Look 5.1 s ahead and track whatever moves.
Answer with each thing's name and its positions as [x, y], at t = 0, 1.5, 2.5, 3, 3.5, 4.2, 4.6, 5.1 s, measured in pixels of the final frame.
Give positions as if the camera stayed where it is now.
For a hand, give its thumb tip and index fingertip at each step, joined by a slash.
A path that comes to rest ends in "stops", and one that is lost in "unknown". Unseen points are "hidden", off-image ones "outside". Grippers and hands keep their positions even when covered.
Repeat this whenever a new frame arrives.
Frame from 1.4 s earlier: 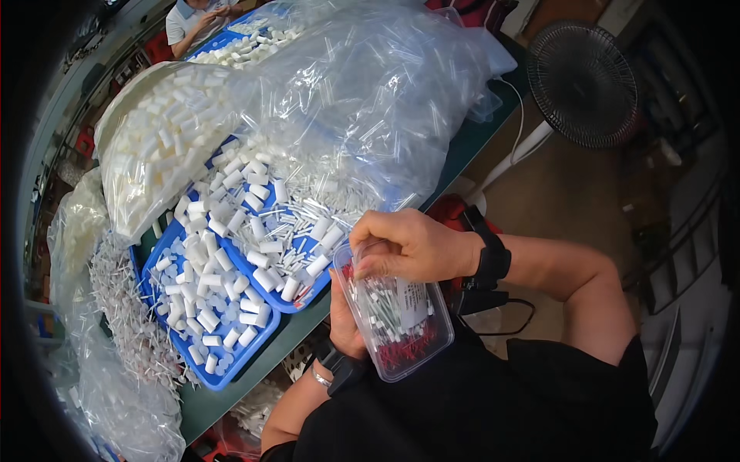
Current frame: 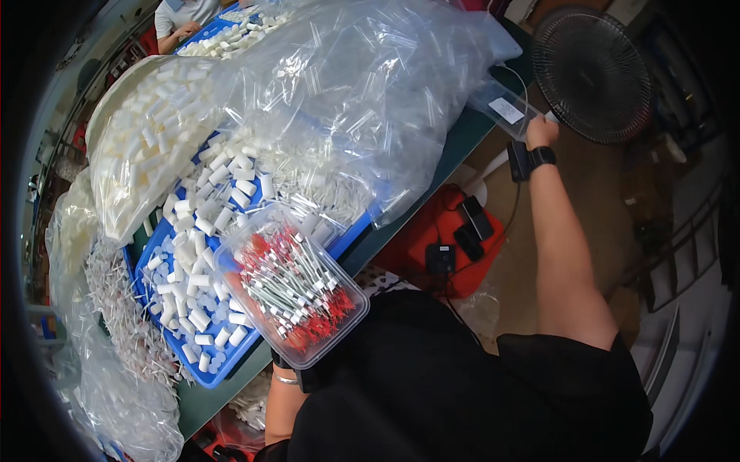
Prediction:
white foam cylinder: [303, 268] [303, 268] [303, 268] [303, 268] [303, 268] [201, 207] hidden hidden
white foam cylinder: [317, 238] [317, 238] [317, 238] [317, 238] [317, 238] [200, 192] hidden hidden
right hand: [540, 114]/[533, 120] [268, 183]/[250, 174] [290, 195]/[270, 190] [310, 185]/[291, 172] [333, 245]/[287, 205] [214, 215]/[200, 185] [306, 248]/[278, 224] [244, 214]/[228, 202]

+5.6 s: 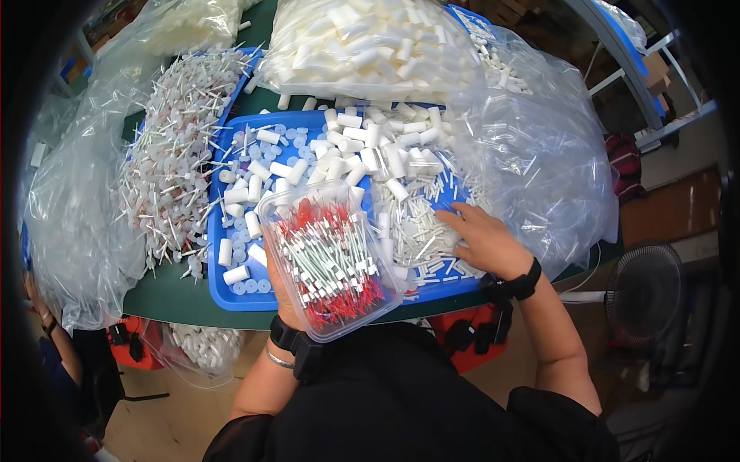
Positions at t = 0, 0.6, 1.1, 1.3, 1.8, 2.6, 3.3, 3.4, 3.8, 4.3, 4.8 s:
clear plastic box: hidden hidden [329, 260] [331, 260] [330, 258] [440, 208] [452, 183] [452, 179] [462, 173] [578, 176] [641, 187]
bunch of red-tipped wire pins: hidden hidden [327, 260] [329, 259] [327, 258] [434, 209] [450, 192] [450, 194] [443, 213] stops
right hand: [458, 244]/[444, 213] [443, 199]/[439, 172] [481, 245]/[470, 215] [467, 256]/[451, 226] [428, 271]/[428, 266] [489, 206]/[475, 201] [503, 187]/[501, 175] [502, 187]/[502, 179] [511, 176]/[512, 176] [588, 176]/[596, 174] [640, 207]/[647, 212]

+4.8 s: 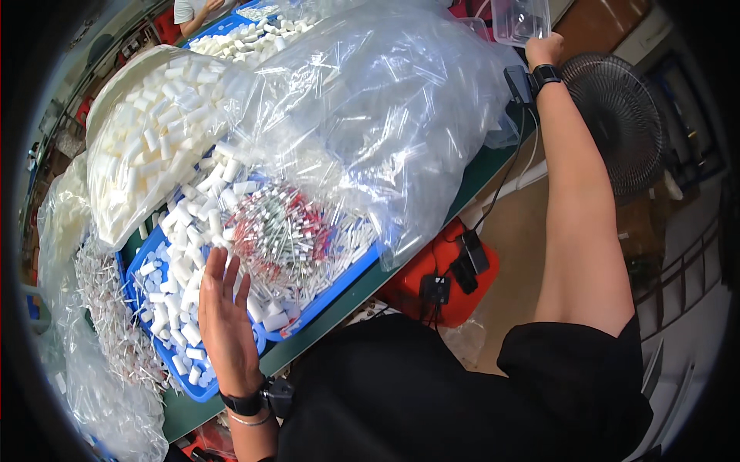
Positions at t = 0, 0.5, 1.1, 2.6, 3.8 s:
clear plastic box: [520, 16] [524, 52] [530, 63] hidden hidden
left hand: [202, 281]/[214, 252] [190, 292]/[206, 267] [197, 284]/[213, 264] [203, 353]/[208, 335] [222, 336]/[215, 328]
right hand: [534, 37]/[547, 37] [540, 70]/[548, 69] [528, 76]/[532, 71] [511, 95]/[493, 88] [301, 244]/[296, 243]

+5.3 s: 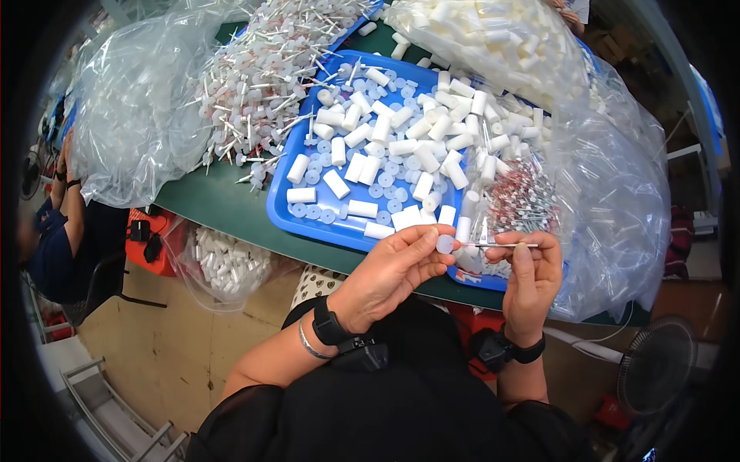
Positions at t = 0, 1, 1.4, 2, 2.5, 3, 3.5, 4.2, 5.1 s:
bunch of red-tipped wire pins: [523, 199] [523, 199] [523, 199] [523, 199] [523, 199] [523, 199] [523, 199] [526, 178] [528, 196]
small translucent round cap: [445, 244] [448, 243] [449, 240] [449, 242] [456, 249] [454, 248] [440, 219] [480, 186] [425, 211]
thin wire pin with white collar: [497, 245] [501, 257] [496, 257] [469, 255] [469, 252] [465, 261] [460, 240] [497, 202] [445, 230]
left hand: [430, 231]/[451, 232] [436, 233]/[452, 229] [439, 237]/[451, 228] [440, 239]/[452, 228] [446, 245]/[458, 243] [443, 243]/[452, 242] [433, 208]/[448, 214] [474, 177]/[486, 184] [417, 205]/[429, 199]
right hand: [521, 248]/[523, 239] [502, 265]/[513, 254] [490, 259]/[508, 243] [472, 267]/[476, 256] [467, 265]/[471, 257] [478, 268]/[481, 254] [511, 269]/[513, 259] [512, 221]/[519, 208] [542, 298]/[551, 278]

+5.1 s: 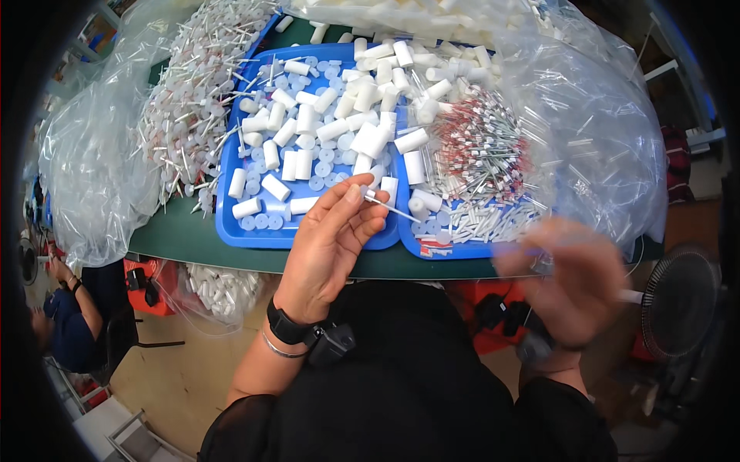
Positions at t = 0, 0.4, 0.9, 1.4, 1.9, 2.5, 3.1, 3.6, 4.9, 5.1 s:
small translucent round cap: [364, 193] [371, 192] [378, 199] [408, 205] [402, 201] [423, 215] [360, 195] [418, 220] hidden hidden
thin wire pin with white collar: [392, 208] [399, 206] [405, 215] [432, 219] [429, 213] [434, 224] [387, 211] [437, 246] [426, 262] [425, 264]
thin white sleeve: hidden hidden [475, 224] [467, 220] [457, 223] [437, 226] [383, 209] [435, 244] hidden hidden
white foam cylinder: [427, 200] [427, 192] [439, 194] [439, 194] [439, 194] [439, 194] [434, 194] [442, 216] [424, 245] [406, 241]
left hand: [350, 189]/[368, 178] [353, 187]/[374, 177] [362, 192]/[382, 183] [395, 197]/[409, 188] [390, 195]/[406, 186] [418, 219]/[429, 204] [341, 188]/[366, 181] [406, 216]/[425, 204] [418, 250]/[422, 219] [409, 240]/[410, 210]
right hand: [509, 269]/[512, 243] [439, 206]/[436, 187] [487, 230]/[482, 223] [469, 226]/[472, 216] [455, 234]/[460, 221] [440, 233]/[440, 218] [442, 201]/[441, 184] [447, 223]/[431, 206] [440, 244]/[440, 234] [492, 226]/[495, 212]

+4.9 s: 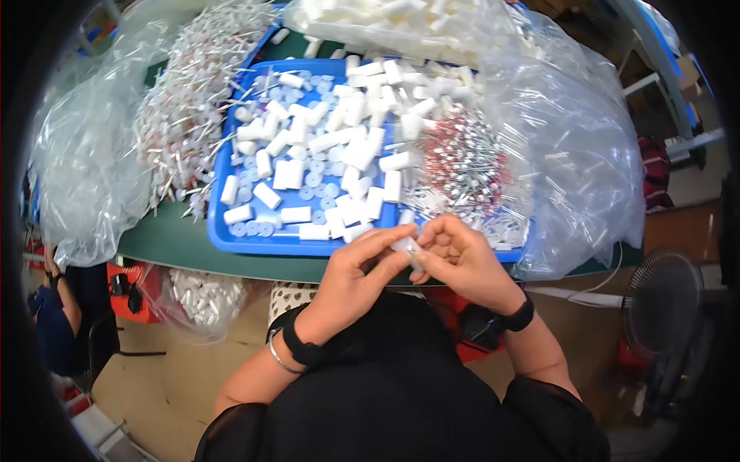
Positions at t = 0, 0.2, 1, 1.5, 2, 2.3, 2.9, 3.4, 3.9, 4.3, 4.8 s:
thin wire pin with white collar: [412, 267] [411, 270] [421, 243] hidden hidden hidden hidden hidden hidden hidden hidden
white foam cylinder: [410, 252] [393, 248] [392, 238] [377, 231] [385, 244] [392, 261] [384, 250] [370, 245] [352, 246] [346, 265] [180, 285]
small clear tube: hidden hidden [449, 239] [416, 233] [411, 242] hidden hidden hidden hidden hidden hidden
left hand: [405, 256]/[408, 228] [396, 247]/[397, 219] [388, 222]/[402, 228] [377, 220]/[386, 216] [397, 247]/[400, 231] [412, 261]/[424, 230] [370, 227]/[403, 205] [349, 228]/[385, 203] [324, 236]/[365, 214] [319, 240]/[359, 220] [159, 288]/[173, 274]
right hand: [425, 251]/[425, 242] [474, 235]/[476, 221] [464, 247]/[471, 227] [424, 248]/[427, 228] [411, 260]/[411, 241] [401, 266]/[398, 248] [384, 254]/[386, 236] [368, 254]/[371, 232] [358, 250]/[350, 254] [345, 257]/[339, 266] [313, 309]/[290, 268]

